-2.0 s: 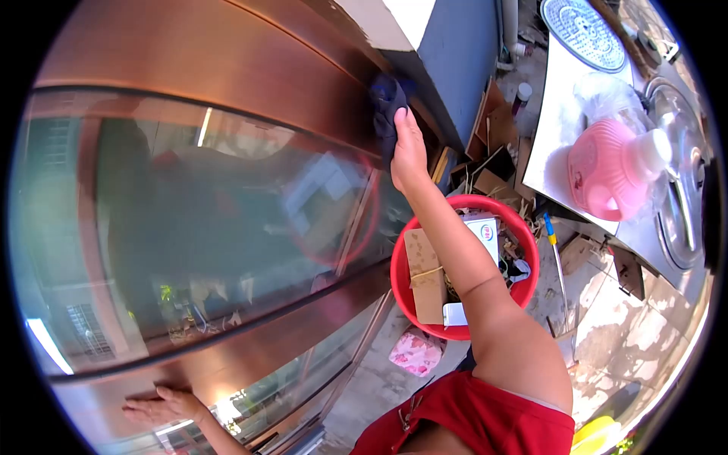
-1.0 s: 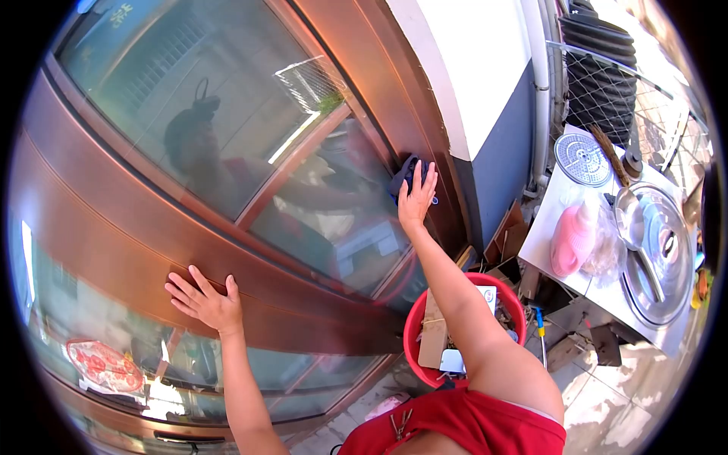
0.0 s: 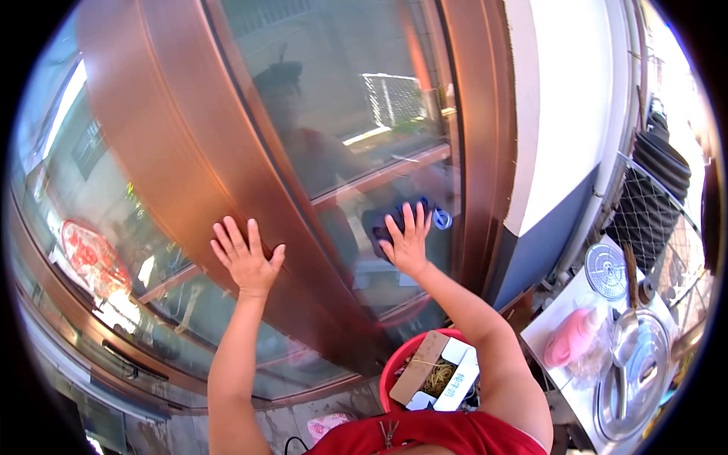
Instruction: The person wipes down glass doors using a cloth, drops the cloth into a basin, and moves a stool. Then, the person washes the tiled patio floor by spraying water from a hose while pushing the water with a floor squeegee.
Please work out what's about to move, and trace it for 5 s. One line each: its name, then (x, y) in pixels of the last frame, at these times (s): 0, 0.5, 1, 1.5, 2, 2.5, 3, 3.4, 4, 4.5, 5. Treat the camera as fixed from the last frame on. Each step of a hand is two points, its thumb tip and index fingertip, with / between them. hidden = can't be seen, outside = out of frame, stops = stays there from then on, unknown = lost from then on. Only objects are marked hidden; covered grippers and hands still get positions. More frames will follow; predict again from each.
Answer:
dark blue cleaning cloth: (400, 227) (244, 73) (360, 255) outside (438, 166) (469, 61) outside (308, 28) (215, 51) (209, 188) (164, 240)
left hand: (279, 243)/(249, 218) (278, 243)/(248, 218) (278, 244)/(248, 219) (277, 246)/(247, 221) (277, 247)/(247, 221) (277, 248)/(248, 222) (279, 247)/(248, 222) (280, 249)/(250, 222) (279, 252)/(248, 224) (266, 276)/(233, 247) (162, 293)/(138, 289)
right hand: (381, 242)/(385, 218) (238, 72)/(229, 33) (350, 262)/(331, 252) outside (424, 163)/(448, 130) (454, 55)/(471, 23) outside (301, 46)/(286, 7) (202, 43)/(186, 12) (214, 214)/(185, 196) (163, 250)/(140, 241)

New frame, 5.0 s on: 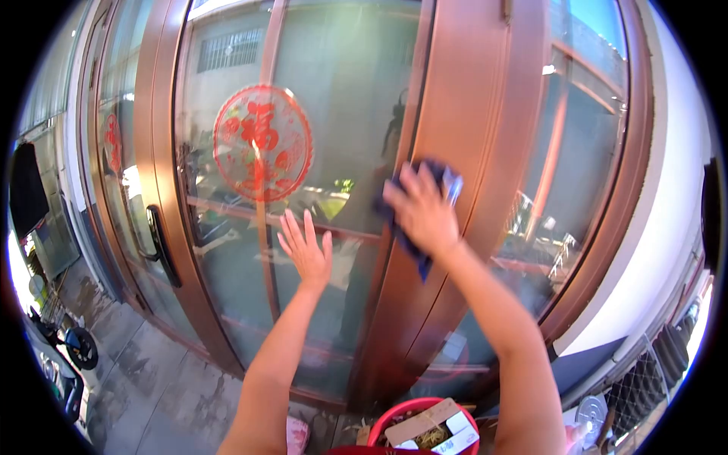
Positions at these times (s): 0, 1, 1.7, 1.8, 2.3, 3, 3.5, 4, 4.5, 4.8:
dark blue cleaning cloth: (419, 207) (354, 313) (322, 339) (338, 339) (362, 277) (138, 201) (131, 133) (124, 84) (115, 86) (97, 105)
left hand: (330, 234)/(307, 211) (266, 348)/(263, 330) (243, 449)/(236, 439) outside/(232, 450) outside (134, 434)/(132, 433) (125, 404)/(124, 405) (113, 355)/(114, 358) (103, 287)/(103, 286) (92, 203)/(89, 197)
right hand: (403, 211)/(391, 188) (354, 319)/(336, 312) (323, 347)/(310, 341) (344, 351)/(332, 346) (366, 268)/(349, 249) (141, 203)/(130, 190) (130, 129)/(124, 115) (122, 80)/(119, 68) (114, 81)/(109, 73) (97, 105)/(93, 98)

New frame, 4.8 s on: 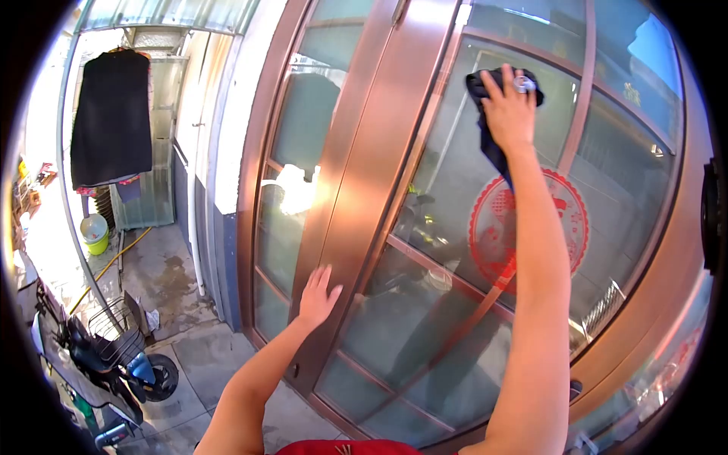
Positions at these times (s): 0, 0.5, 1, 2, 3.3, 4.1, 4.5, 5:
dark blue cleaning cloth: (498, 105) (380, 237) (373, 98) (302, 101) (334, 31) (242, 151) (252, 214) (267, 202)
left hand: (339, 288)/(328, 267) (351, 240)/(335, 219) (327, 256)/(319, 235) (261, 240)/(258, 234) (259, 175)/(250, 158) (230, 194)/(227, 190) (207, 210)/(207, 209) (223, 235)/(222, 235)
right hand: (488, 100)/(487, 73) (374, 246)/(358, 232) (364, 93)/(360, 75) (300, 96)/(297, 82) (332, 19)/(335, 7) (245, 161)/(240, 154) (248, 223)/(244, 220) (267, 202)/(261, 191)

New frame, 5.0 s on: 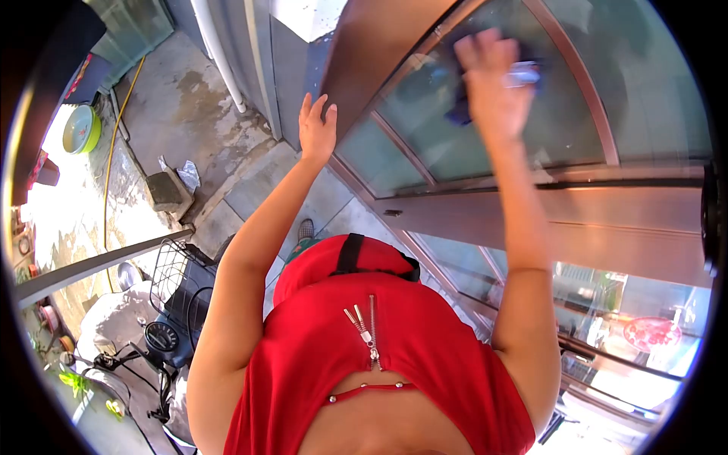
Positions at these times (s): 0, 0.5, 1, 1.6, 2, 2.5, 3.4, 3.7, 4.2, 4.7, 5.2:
dark blue cleaning cloth: (487, 82) (532, 153) (525, 220) (589, 202) (479, 204) (489, 208) (512, 188) (439, 195) (440, 204) hidden hidden
left hand: (332, 106)/(323, 96) (339, 123)/(333, 112) (419, 146)/(422, 131) (464, 164)/(469, 146) (437, 160)/(441, 144) (484, 218)/(485, 190) (510, 201)/(522, 195) (441, 204)/(445, 197) (439, 202)/(438, 197) unknown
right hand: (480, 76)/(467, 43) (531, 162)/(521, 131) (511, 220)/(513, 203) (603, 197)/(622, 188) (462, 211)/(464, 196) (504, 230)/(498, 204) (633, 267)/(646, 279) (630, 264)/(644, 278) (632, 267)/(647, 281) (633, 275)/(646, 283) (630, 276)/(642, 283)

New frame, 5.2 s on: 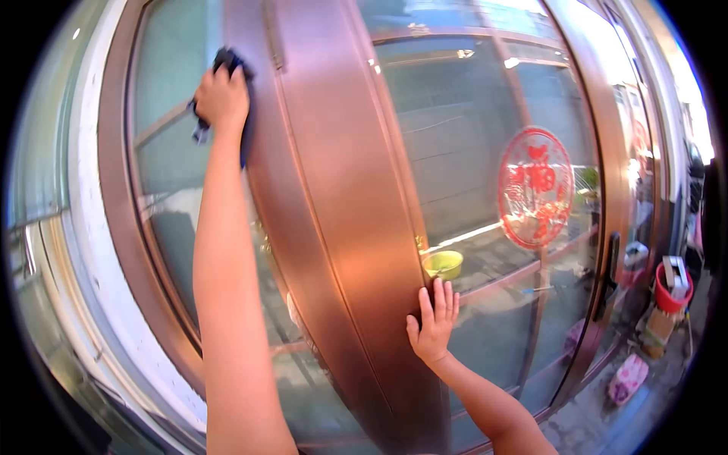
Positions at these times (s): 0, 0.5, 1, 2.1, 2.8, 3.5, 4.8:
dark blue cleaning cloth: (227, 85) (382, 282) (433, 296) (345, 53) (448, 400) (436, 296) (499, 366)
left hand: (237, 69)/(224, 68) (395, 296)/(394, 280) (382, 289)/(373, 262) (369, 290)/(351, 259) (369, 287)/(356, 256) (369, 292)/(354, 261) (382, 293)/(372, 266)
right hand: (412, 315)/(424, 290) (420, 326)/(431, 300) (430, 327)/(434, 301) (347, 29)/(353, 5) (449, 414)/(445, 404) (431, 326)/(434, 301) (491, 381)/(499, 364)

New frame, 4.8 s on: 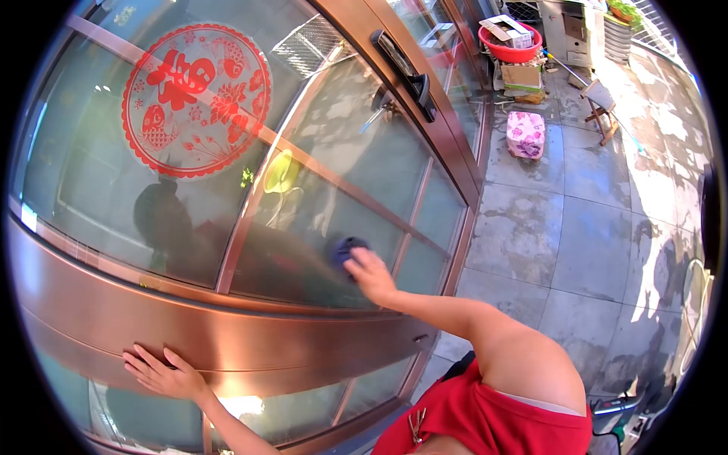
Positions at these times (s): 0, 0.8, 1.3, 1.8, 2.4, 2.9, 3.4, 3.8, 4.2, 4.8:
dark blue cleaning cloth: (350, 256) (365, 57) (417, 114) outside outside (414, 126) (443, 184) (443, 132) (456, 145) (451, 172)
left hand: (160, 349)/(133, 344) (243, 275)/(213, 263) (244, 268)/(214, 257) (242, 273)/(213, 265) (238, 275)/(212, 263) (248, 264)/(219, 252) (261, 251)/(232, 236) (274, 247)/(251, 226) (269, 252)/(232, 239) (272, 249)/(272, 222)
right hand: (360, 272)/(347, 258) (368, 77)/(354, 58) (405, 128)/(411, 111) (335, 9)/outside outside (412, 146)/(409, 130) (440, 177)/(444, 172) (439, 135)/(442, 129) (452, 138)/(455, 137) (445, 166)/(452, 164)

